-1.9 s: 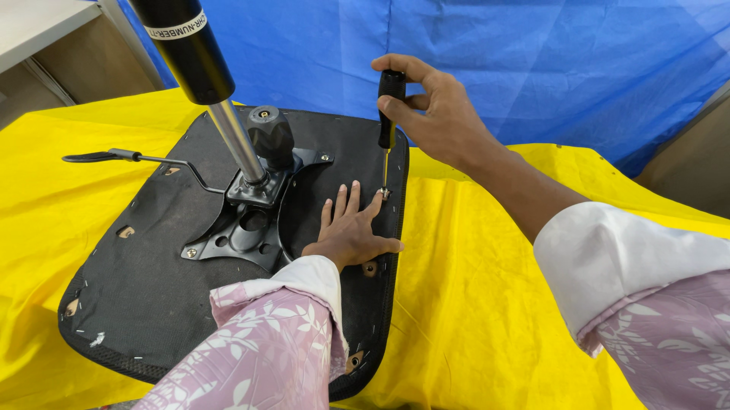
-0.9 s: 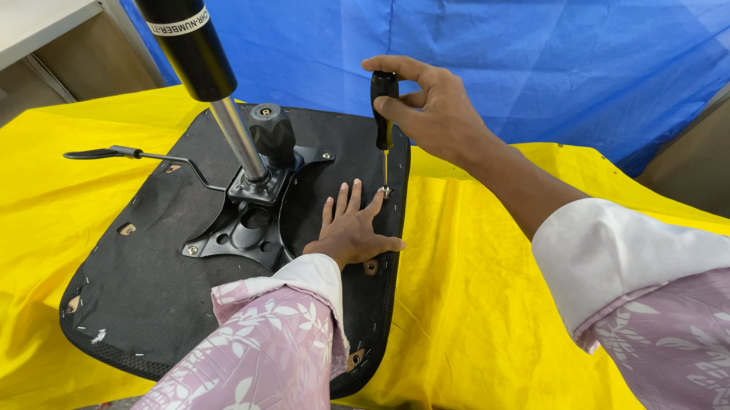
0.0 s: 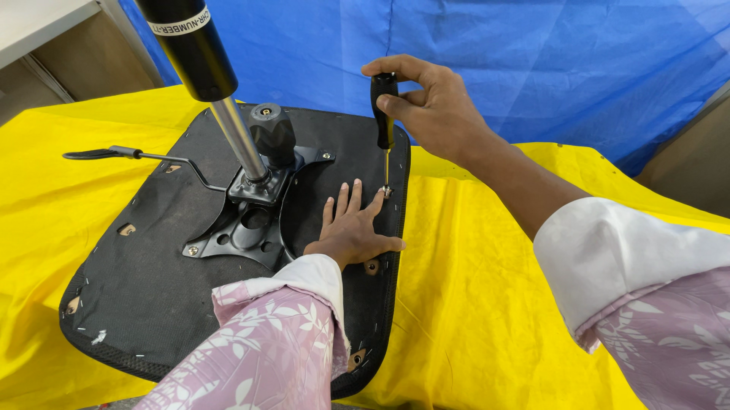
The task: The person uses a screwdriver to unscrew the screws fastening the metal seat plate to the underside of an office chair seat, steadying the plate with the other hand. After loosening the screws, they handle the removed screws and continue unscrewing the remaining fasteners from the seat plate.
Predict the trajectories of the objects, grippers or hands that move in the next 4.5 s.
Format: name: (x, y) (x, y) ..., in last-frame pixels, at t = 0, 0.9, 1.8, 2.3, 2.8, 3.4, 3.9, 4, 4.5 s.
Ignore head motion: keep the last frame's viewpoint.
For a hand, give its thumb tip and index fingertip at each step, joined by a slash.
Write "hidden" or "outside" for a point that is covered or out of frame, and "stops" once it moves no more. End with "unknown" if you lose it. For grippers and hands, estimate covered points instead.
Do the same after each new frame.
right hand: (382, 103)/(368, 76) (376, 100)/(369, 74) (393, 97)/(378, 64) (393, 93)/(378, 66) (389, 101)/(383, 69) (389, 98)/(382, 66) (386, 100)/(383, 67) (391, 100)/(382, 67) (394, 103)/(384, 69)

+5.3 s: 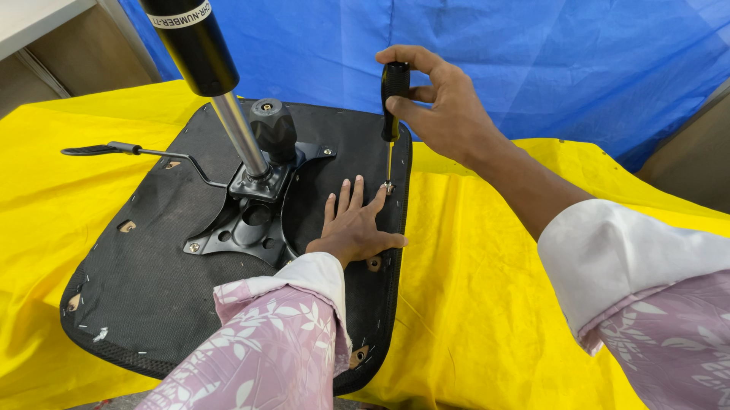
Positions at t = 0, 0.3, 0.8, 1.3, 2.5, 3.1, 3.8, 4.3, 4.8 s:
right hand: (392, 104)/(382, 62) (396, 99)/(381, 62) (387, 98)/(375, 62) (381, 100)/(379, 69) (384, 98)/(379, 59) (380, 93)/(379, 58) (386, 95)/(377, 59) (378, 96)/(378, 62) (386, 98)/(378, 55)

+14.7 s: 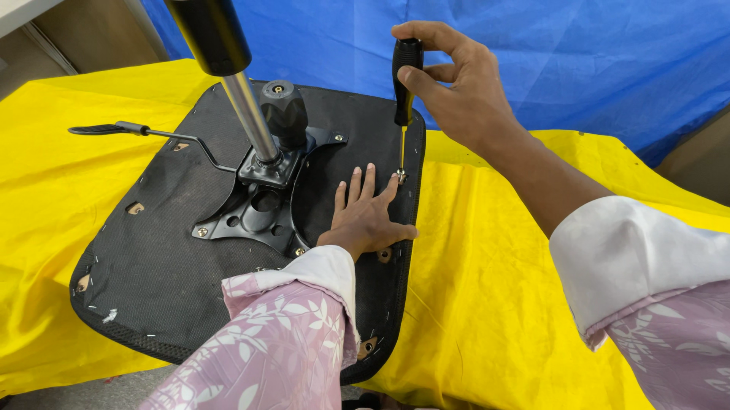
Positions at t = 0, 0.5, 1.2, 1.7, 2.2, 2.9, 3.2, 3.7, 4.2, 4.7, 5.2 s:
right hand: (405, 75)/(398, 33) (401, 72)/(404, 34) (405, 70)/(403, 34) (412, 64)/(419, 28) (412, 71)/(411, 32) (408, 69)/(402, 30) (403, 72)/(400, 32) (402, 70)/(406, 36) (400, 73)/(401, 40) (403, 71)/(400, 38) (409, 69)/(396, 34)

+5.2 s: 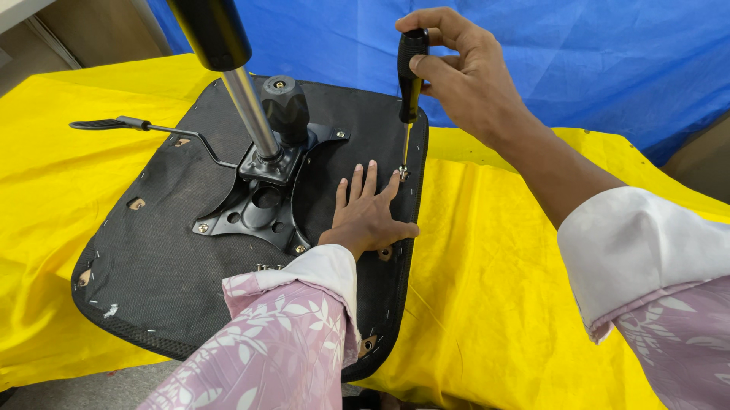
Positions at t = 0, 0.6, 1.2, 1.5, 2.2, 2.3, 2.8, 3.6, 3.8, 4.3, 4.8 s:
right hand: (414, 65)/(401, 29) (416, 59)/(404, 30) (418, 60)/(407, 36) (408, 70)/(410, 34) (408, 72)/(405, 34) (411, 67)/(403, 30) (407, 72)/(403, 27) (418, 71)/(400, 35) (406, 76)/(409, 37) stops

